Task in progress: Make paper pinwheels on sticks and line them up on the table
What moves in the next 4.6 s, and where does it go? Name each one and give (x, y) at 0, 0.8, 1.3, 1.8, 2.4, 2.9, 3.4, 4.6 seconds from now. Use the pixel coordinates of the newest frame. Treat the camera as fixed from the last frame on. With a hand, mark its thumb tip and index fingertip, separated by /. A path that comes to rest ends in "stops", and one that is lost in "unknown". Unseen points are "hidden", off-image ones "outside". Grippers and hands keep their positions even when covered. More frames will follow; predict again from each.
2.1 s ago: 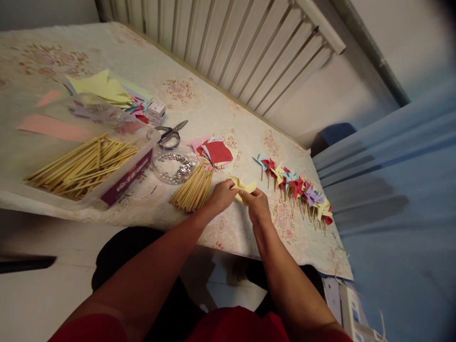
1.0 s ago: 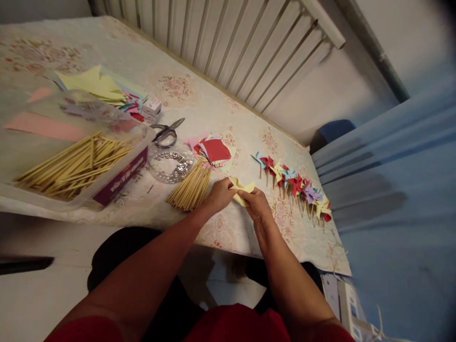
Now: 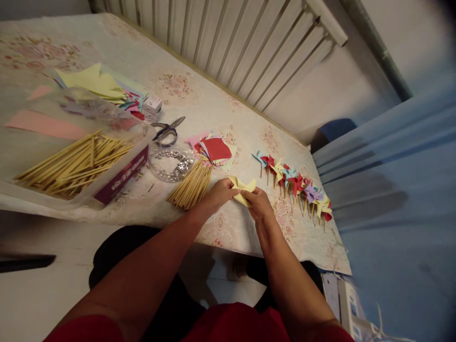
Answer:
yellow paper pinwheel: (242, 189) (256, 211) (253, 226) (251, 240) (219, 243) (215, 244) (216, 243) (217, 240)
thin wooden stick: hidden hidden hidden hidden hidden hidden (264, 236) (292, 244)
left hand: (239, 192)/(241, 189) (254, 211)/(256, 205) unknown

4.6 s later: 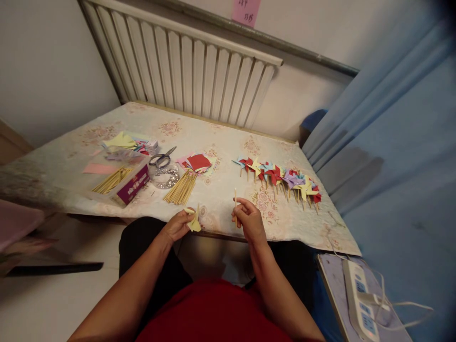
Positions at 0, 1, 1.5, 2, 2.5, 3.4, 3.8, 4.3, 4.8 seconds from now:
yellow paper pinwheel: (193, 219) (224, 210) stops
thin wooden stick: (236, 209) (237, 220) (234, 224) (232, 223) (232, 223) (232, 224) (232, 225) (231, 217) (230, 217)
left hand: (196, 217)/(195, 214) (226, 204)/(220, 204) stops
right hand: (234, 208)/(234, 200) (236, 215)/(234, 205) (233, 219)/(230, 207) (229, 222)/(227, 208) (230, 222)/(227, 208) (229, 223)/(226, 209) (229, 222)/(226, 209) stops

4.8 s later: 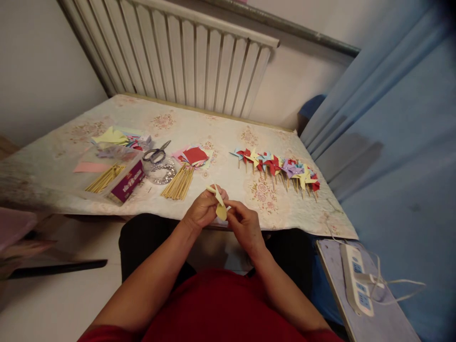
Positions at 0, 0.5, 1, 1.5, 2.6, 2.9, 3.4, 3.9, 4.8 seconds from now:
yellow paper pinwheel: (220, 202) (224, 194) (220, 192) (220, 193) (219, 192) (219, 191) (220, 191) (221, 190) (231, 187)
left hand: (223, 198)/(217, 196) (224, 193)/(222, 189) (221, 189)/(216, 191) (223, 191)/(216, 192) (219, 189)/(217, 189) (219, 190)/(217, 190) (220, 189)/(218, 188) (220, 188)/(218, 187) (216, 195)/(217, 201)
right hand: (226, 213)/(221, 203) (228, 213)/(226, 206) (230, 218)/(229, 221) (231, 220)/(231, 222) (229, 220)/(228, 222) (229, 219)/(228, 222) (229, 219)/(228, 221) (227, 219)/(227, 222) (236, 212)/(236, 214)

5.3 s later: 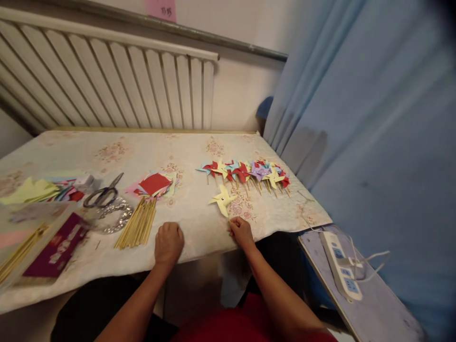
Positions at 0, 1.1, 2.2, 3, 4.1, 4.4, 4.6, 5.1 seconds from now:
yellow paper pinwheel: (223, 199) (224, 198) (258, 190) (288, 183) (288, 177) (287, 176) stops
thin wooden stick: (229, 218) (230, 217) (263, 205) (290, 198) (290, 189) stops
right hand: (230, 223)/(229, 225) (232, 221)/(232, 224) (267, 211)/(264, 213) (291, 202)/(287, 202) (294, 195)/(291, 194) stops

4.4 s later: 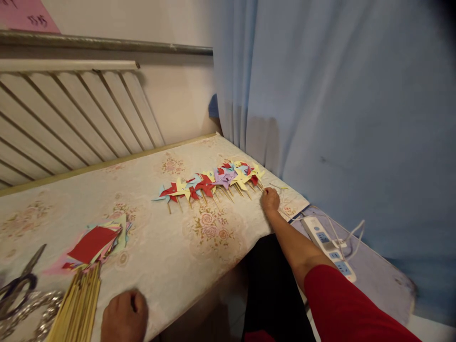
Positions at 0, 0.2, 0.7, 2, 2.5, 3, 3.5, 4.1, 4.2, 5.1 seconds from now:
yellow paper pinwheel: (255, 174) (254, 173) (252, 174) (251, 176) (259, 177) (242, 185) (219, 188) (214, 187) stops
thin wooden stick: (261, 185) (260, 185) (260, 187) (261, 188) (266, 192) (251, 200) (228, 203) (223, 203) stops
right hand: (267, 191)/(264, 191) (266, 191)/(264, 191) (265, 192)/(263, 191) (265, 192)/(264, 193) (269, 196)/(267, 196) (254, 205)/(253, 206) (231, 208)/(230, 210) (227, 206)/(227, 209) stops

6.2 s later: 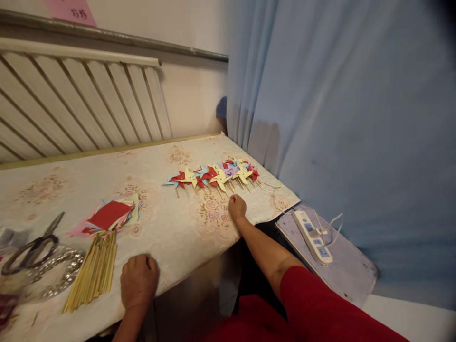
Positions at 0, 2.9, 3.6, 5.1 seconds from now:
right hand: (234, 199)/(231, 199) (229, 207)/(227, 208) stops

